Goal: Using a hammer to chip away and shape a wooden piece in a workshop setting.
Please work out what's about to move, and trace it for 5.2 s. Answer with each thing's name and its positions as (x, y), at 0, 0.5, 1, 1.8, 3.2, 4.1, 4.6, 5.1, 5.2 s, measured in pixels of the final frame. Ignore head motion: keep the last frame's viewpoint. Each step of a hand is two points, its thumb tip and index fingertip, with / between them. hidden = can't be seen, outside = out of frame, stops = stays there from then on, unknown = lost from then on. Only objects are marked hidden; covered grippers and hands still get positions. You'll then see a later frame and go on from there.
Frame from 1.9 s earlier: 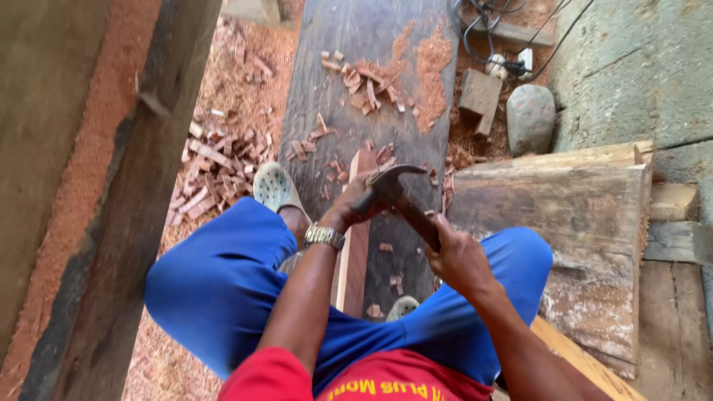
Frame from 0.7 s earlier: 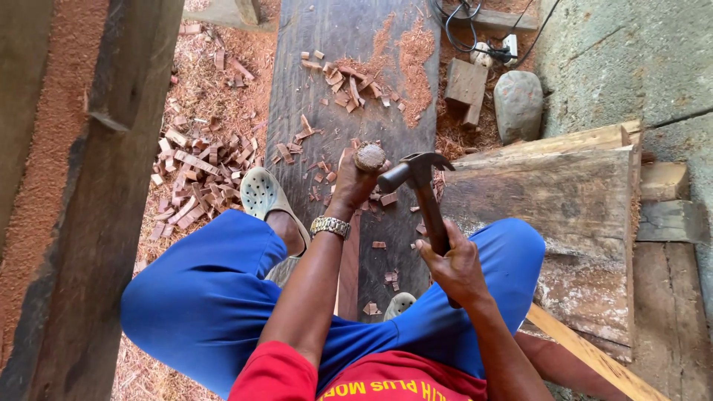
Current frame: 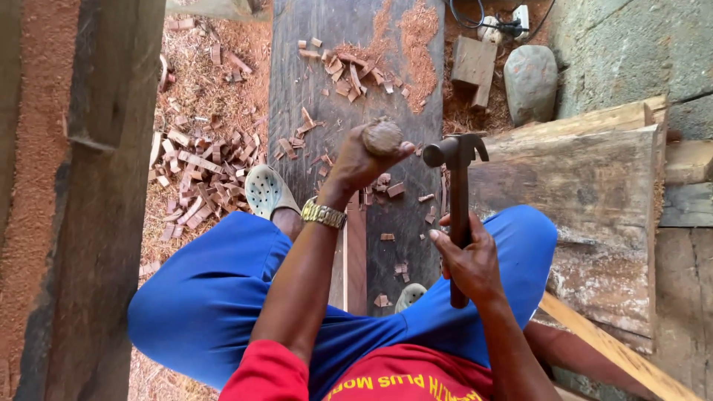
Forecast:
claw hammer: (459, 187) (466, 190) (464, 180) (464, 139) (485, 135) (440, 179) (550, 209) (410, 190) (424, 191)
wooden-handled chisel: (381, 140) (375, 153) (373, 163) (370, 162) (366, 166) (368, 168) (366, 170) (370, 166) (376, 165)
left hand: (409, 150)/(395, 153) (404, 162)/(390, 161) (392, 158)/(389, 155) (393, 171)/(386, 156) (386, 174)/(379, 164) (387, 177)/(384, 166) (387, 180)/(382, 159) (386, 177)/(385, 149) (393, 183)/(390, 147)
right hand: (432, 234)/(442, 224) (441, 238)/(455, 229) (444, 236)/(463, 223) (452, 206)/(464, 205) (446, 206)/(463, 205) (428, 212)/(426, 213) (453, 207)/(474, 201) (421, 233)/(432, 223) (428, 233)/(439, 224)

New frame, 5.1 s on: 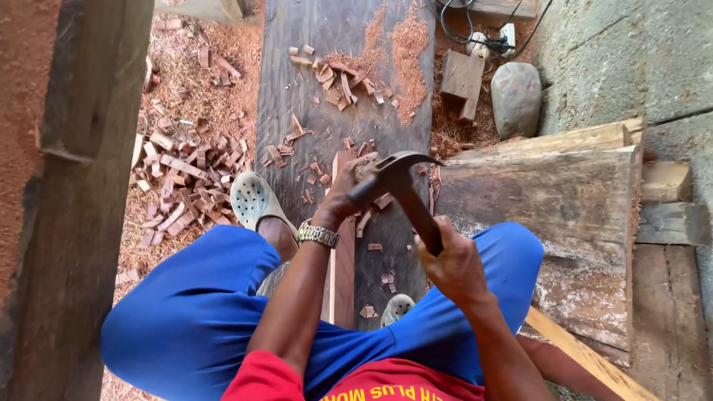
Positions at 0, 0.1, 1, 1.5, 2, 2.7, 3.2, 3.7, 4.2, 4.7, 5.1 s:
claw hammer: (407, 197) (421, 199) (437, 205) (390, 207) (427, 204) (400, 199) (404, 210) (431, 220) (439, 235) stops
wooden-handled chisel: (367, 173) (372, 171) (376, 181) (350, 187) (373, 184) (363, 185) (361, 189) (381, 182) (388, 183) (383, 188) (384, 188)
left hand: (382, 183)/(381, 155) (390, 190)/(386, 154) (394, 197)/(395, 181) (382, 197)/(386, 181) (385, 200)/(387, 172) (382, 192)/(381, 169) (383, 201)/(379, 193) (402, 197)/(394, 185) (414, 202)/(401, 187) (410, 205)/(393, 196) (409, 203)/(394, 194)
right hand: (418, 240)/(428, 231) (424, 241)/(435, 232) (433, 249)/(447, 238) (410, 246)/(420, 236) (419, 238)/(438, 231) (421, 238)/(428, 236) (414, 246)/(426, 237) (418, 265)/(431, 253) (423, 276)/(438, 260) stops

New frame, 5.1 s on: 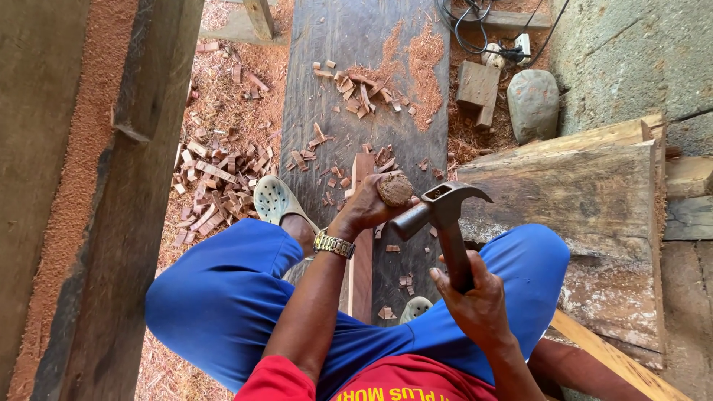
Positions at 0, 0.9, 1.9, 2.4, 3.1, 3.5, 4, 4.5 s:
claw hammer: (449, 232) (440, 211) (439, 214) (410, 209) (439, 243) (402, 209) (396, 213) (422, 209)
wooden-handled chisel: (394, 189) (383, 188) (374, 194) (369, 209) (368, 198) (365, 205) (362, 213) (379, 188)
left hand: (419, 203)/(404, 195) (407, 209)/(404, 197) (394, 207)/(396, 194) (378, 204)/(385, 190) (384, 199)/(387, 192) (377, 207)/(380, 192) (388, 215)/(391, 197) (400, 197)/(395, 191)
right hand: (433, 273)/(448, 257) (436, 254)/(451, 243) (437, 254)/(452, 231) (432, 257)/(442, 237) (430, 248)/(439, 229) (424, 256)/(436, 236) (424, 259)/(434, 241) (427, 254)/(441, 235)

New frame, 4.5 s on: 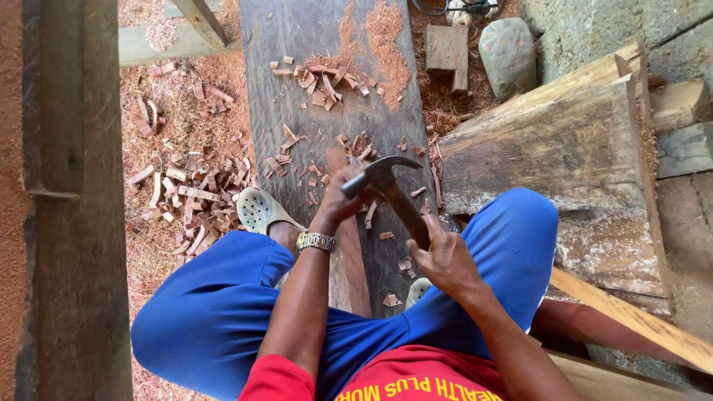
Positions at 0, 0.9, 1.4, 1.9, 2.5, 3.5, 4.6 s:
claw hammer: (396, 198) (415, 202) (412, 203) (377, 189) (377, 189) (370, 195) (365, 195)
wooden-handled chisel: (354, 182) (361, 167) (356, 170) (338, 179) hidden hidden (334, 186)
left hand: (376, 188)/(371, 182) (383, 179)/(381, 166) (375, 180)/(376, 163) (371, 177)/(374, 161) (346, 164)/(357, 158) (351, 178)/(360, 162) (351, 178)/(356, 171)
right hand: (408, 243)/(420, 222) (416, 247)/(432, 230) (414, 245)/(431, 229) (408, 234)/(417, 219) (407, 229)/(418, 208) (405, 233)/(413, 211) (395, 228)/(402, 213)

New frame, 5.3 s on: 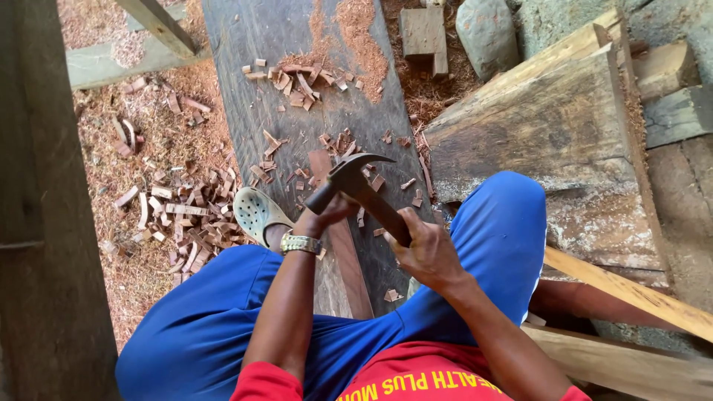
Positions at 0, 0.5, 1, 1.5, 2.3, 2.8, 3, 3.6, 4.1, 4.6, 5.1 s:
claw hammer: (368, 197) (400, 198) (397, 202) (375, 203) (344, 208) (388, 202) (389, 202) (359, 208) (352, 211) (369, 238) (369, 240)
wooden-handled chisel: (338, 195) (338, 175) (340, 180) (331, 182) (315, 199) (330, 192) (333, 190) (327, 200) stops
left hand: (348, 183)/(352, 167) (357, 181)/(358, 165) (362, 193)/(360, 177) (355, 191)/(354, 170) (320, 182)/(340, 179) (328, 174)/(345, 171) (361, 204)/(356, 180) (342, 189)/(355, 178) (354, 196)/(353, 172) (339, 200)/(345, 187) (316, 185)/(333, 180)
right hand: (387, 235)/(395, 223) (404, 239)/(419, 221) (403, 242)/(419, 227) (394, 237)/(407, 221) (396, 246)/(395, 212) (407, 238)/(416, 217) (411, 239)/(418, 219) (400, 249)/(405, 226) (397, 247)/(400, 223) (387, 249)/(394, 225) (387, 248)/(394, 224)

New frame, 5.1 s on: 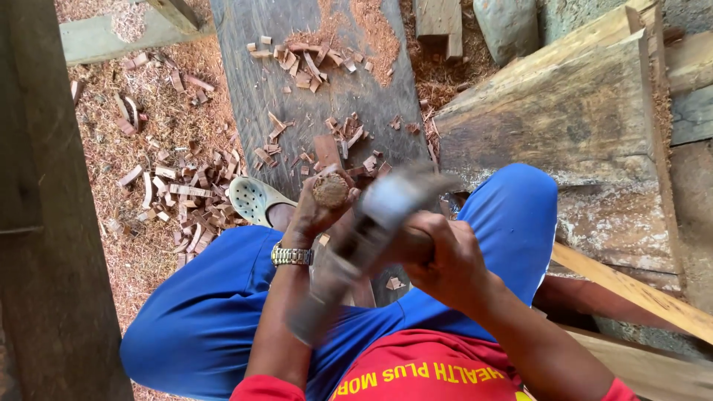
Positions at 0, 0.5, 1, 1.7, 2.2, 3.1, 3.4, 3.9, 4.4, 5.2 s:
claw hammer: (379, 234) (356, 205) (353, 200) (369, 231) (350, 204) (353, 206) (358, 203) (413, 194) (409, 199) (401, 204)
wooden-handled chisel: (331, 189) (329, 196) (327, 202) (327, 192) (327, 194) (325, 198) (326, 194) (342, 160) (356, 159) (347, 165)
left hand: (325, 174)/(342, 169) (353, 196)/(354, 184) (340, 195)/(344, 179) (347, 191)/(348, 177) (354, 195)/(353, 181) (350, 195)/(350, 181) (319, 171)/(335, 163) (370, 162)/(373, 153) (366, 157)/(367, 141) (360, 166)/(362, 155)
right hand: (398, 242)/(406, 219) (395, 239)/(401, 216) (400, 240)/(403, 215) (385, 240)/(394, 214) (385, 236)/(392, 215) (395, 243)/(398, 221) (386, 236)/(394, 220) (418, 236)/(434, 222) (418, 236)/(432, 220) (411, 237)/(429, 220)

